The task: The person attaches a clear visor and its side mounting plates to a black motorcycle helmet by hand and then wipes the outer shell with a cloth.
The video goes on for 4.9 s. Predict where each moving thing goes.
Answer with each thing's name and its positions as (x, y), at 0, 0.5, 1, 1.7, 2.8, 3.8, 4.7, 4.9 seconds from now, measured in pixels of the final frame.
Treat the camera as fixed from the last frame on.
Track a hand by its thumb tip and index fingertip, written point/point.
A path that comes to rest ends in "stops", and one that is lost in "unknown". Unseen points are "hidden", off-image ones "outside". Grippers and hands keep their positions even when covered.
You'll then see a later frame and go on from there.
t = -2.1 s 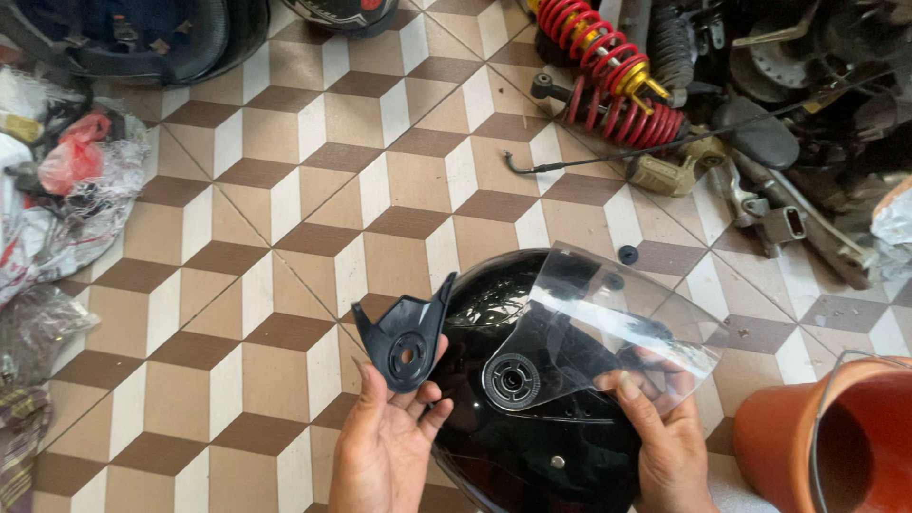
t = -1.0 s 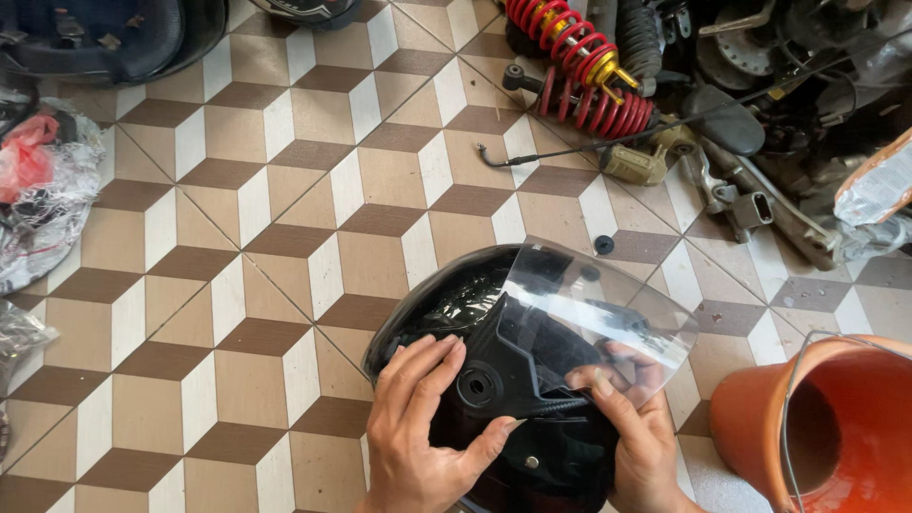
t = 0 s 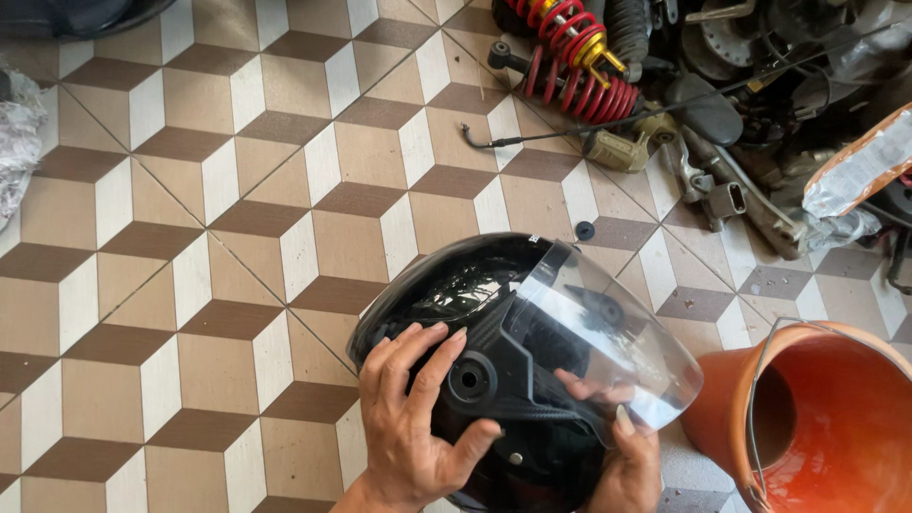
glossy black Honda helmet: (484, 368) (489, 367) (494, 369) (506, 362) (507, 360) (503, 363) (503, 368) (477, 354)
clear visor: (601, 339) (605, 333) (588, 305) (577, 292) (576, 295) (577, 295) (560, 291) (524, 271)
black visor side mounting plate: (484, 370) (490, 370) (508, 383) (514, 369) (510, 385) (518, 384) (513, 380) (482, 372)
left hand: (497, 420)/(458, 337) (504, 412)/(458, 336) (530, 418)/(470, 359) (546, 405)/(474, 356) (543, 408)/(478, 337) (547, 422)/(498, 336) (541, 424)/(486, 344) (512, 412)/(454, 341)
right hand: (623, 420)/(610, 390) (643, 400)/(613, 375) (663, 351)/(612, 337) (644, 316)/(611, 304) (654, 333)/(617, 329) (651, 325)/(610, 307) (626, 354)/(587, 359) (591, 331)/(560, 348)

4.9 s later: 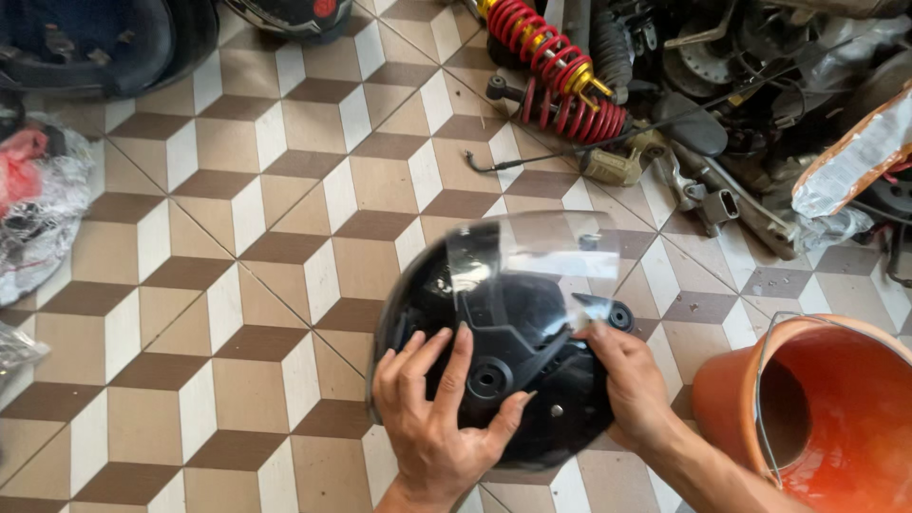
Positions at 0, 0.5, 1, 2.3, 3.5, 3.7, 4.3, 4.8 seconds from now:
glossy black Honda helmet: (492, 349) (430, 335) (442, 340) (445, 310) (434, 317) stops
clear visor: (533, 274) (499, 262) (512, 262) (556, 245) (556, 245) (556, 245) (557, 240) (597, 245)
black visor side mounting plate: (496, 365) (491, 358) (498, 368) (517, 443) stops
black visor side mounting plate: (616, 315) (616, 315) (616, 315) (616, 315) (484, 381) (481, 386) (532, 421) (494, 381)
left hand: (524, 396)/(467, 330) (521, 383)/(473, 331) (539, 395)/(511, 337) (492, 376)/(473, 322) (514, 412)/(504, 387) (505, 409)/(499, 389) (542, 448)/(556, 432) (507, 406)/(494, 373)
right hand: (599, 327)/(572, 345) (567, 302)/(543, 319) (581, 298)/(535, 276) (588, 350)/(600, 330) (586, 318)/(586, 307) (588, 269)/(625, 262) (579, 246)/(608, 238) (664, 247)/(651, 254)

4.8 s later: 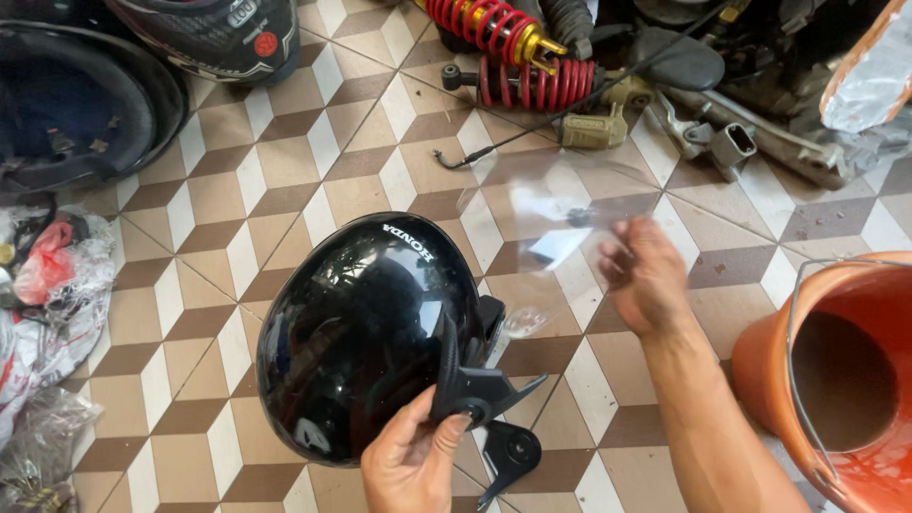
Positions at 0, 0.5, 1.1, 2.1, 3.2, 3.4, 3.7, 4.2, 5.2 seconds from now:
clear visor: (549, 235) (576, 267) (557, 283) (544, 296) (660, 248) (659, 265) (645, 270) (654, 264) (556, 304)
black visor side mounting plate: (512, 453) (512, 453) (512, 453) (512, 453) (512, 453) (512, 453) (464, 415) (498, 443) (417, 404)
black visor side mounting plate: (473, 392) (468, 404) (449, 411) (443, 400) (516, 451) (562, 465) (555, 470) stops
left hand: (463, 417)/(448, 384) (466, 439)/(438, 386) (433, 426)/(428, 397) (429, 417)/(416, 402) (506, 454)/(501, 442) (565, 477)/(540, 452) (538, 479)/(505, 413) (465, 457)/(465, 452) (446, 408)/(415, 359)
right hand: (644, 221)/(631, 231) (676, 286)/(660, 283) (653, 312)/(636, 312) (631, 332)/(614, 327) (689, 319)/(691, 275) (692, 329)/(692, 285) (680, 334)/(680, 290) (692, 343)/(689, 296) (581, 393)/(589, 340)

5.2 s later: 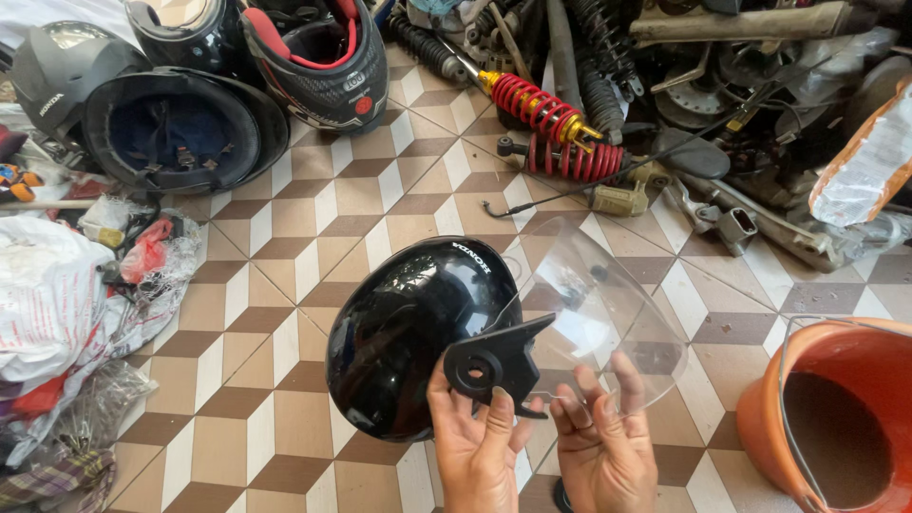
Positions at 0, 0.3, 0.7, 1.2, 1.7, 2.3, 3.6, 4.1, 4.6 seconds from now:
clear visor: (596, 316) (585, 323) (598, 317) (579, 319) (587, 314) (578, 314) (578, 302) (571, 292) (581, 298)
black visor side mounting plate: (494, 366) (469, 353) (465, 368) (472, 372) (468, 372) (469, 378) (434, 421) (445, 371) (531, 328)
left hand: (501, 392)/(474, 353) (479, 379)/(470, 350) (470, 386)/(433, 335) (468, 388)/(477, 365) (457, 389)/(470, 377) (478, 397)/(476, 400) (486, 424)/(481, 419) (488, 392)/(502, 373) (490, 375)/(503, 371)
right hand: (608, 403)/(616, 361) (594, 410)/(602, 367) (607, 404)/(616, 364) (603, 410)/(609, 367) (605, 399)/(609, 355) (610, 393)/(607, 351) (543, 423)/(552, 383) (555, 378)/(575, 356) (550, 411)/(578, 318)

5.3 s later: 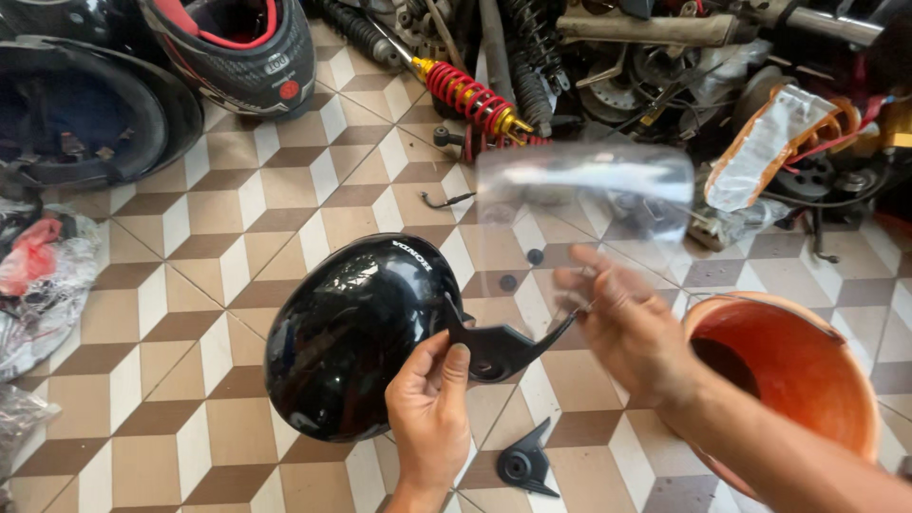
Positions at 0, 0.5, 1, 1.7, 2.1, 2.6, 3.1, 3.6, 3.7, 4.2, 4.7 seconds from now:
clear visor: (577, 235) (695, 280) (669, 296) (636, 290) (660, 270) (676, 276) (704, 275) (631, 287) (618, 278) (579, 252) (552, 251)
black visor side mounting plate: (496, 351) (580, 397) stops
black visor side mounting plate: (524, 465) (524, 465) (536, 462) (574, 352) (599, 346) (562, 366) (579, 371) (557, 367) (562, 359) (564, 324) (554, 331)
left hand: (463, 355)/(470, 339) (560, 393)/(545, 377) (528, 474)/(513, 462) (519, 369)/(520, 364) (529, 377)/(530, 355) (488, 398)/(501, 371) (502, 405)/(511, 383) (488, 397)/(488, 378) (495, 394)/(495, 375) (515, 357)/(513, 341) (508, 372)/(506, 354)
right hand: (611, 278)/(580, 257) (694, 360)/(672, 328) (677, 369)/(655, 343) (660, 352)/(631, 326) (679, 352)/(652, 320) (664, 400)/(646, 363) (682, 419)/(662, 388) (621, 403)/(608, 354) (602, 397)/(596, 343) (557, 346)/(555, 320) (550, 350)/(542, 321)

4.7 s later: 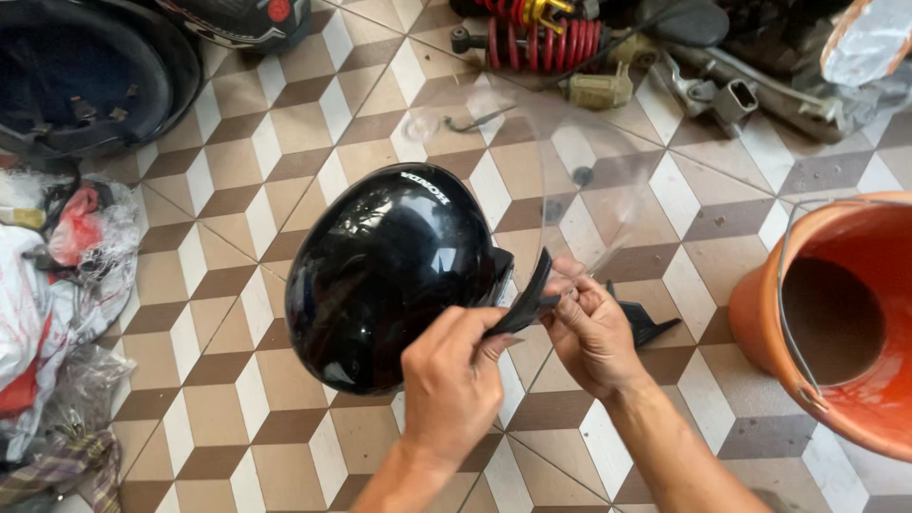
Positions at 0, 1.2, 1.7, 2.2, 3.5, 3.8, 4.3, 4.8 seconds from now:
glossy black Honda helmet: (393, 276) (425, 274) (395, 315) (398, 319) (352, 306) (360, 300) (382, 297) (399, 293)
clear visor: (563, 185) (503, 206) (480, 217) (448, 221) (472, 221) (517, 223) (538, 235) (534, 237)
black visor side mounting plate: (524, 305) (428, 316) (423, 318) (395, 311) (393, 292) (401, 283) (408, 284) (418, 287)
left hand: (505, 334)/(500, 315) (405, 329)/(406, 308) (402, 328)/(389, 309) (374, 322)/(366, 308) (398, 309)/(374, 271) (418, 305)/(380, 259) (421, 312)/(389, 257) (431, 314)/(392, 261)
right hand: (566, 302)/(558, 268) (468, 320)/(472, 249) (467, 348)/(462, 262) (496, 243)/(480, 242) (539, 259)/(528, 244) (552, 270)/(539, 253) (580, 291)/(567, 275) (539, 331)/(547, 289)

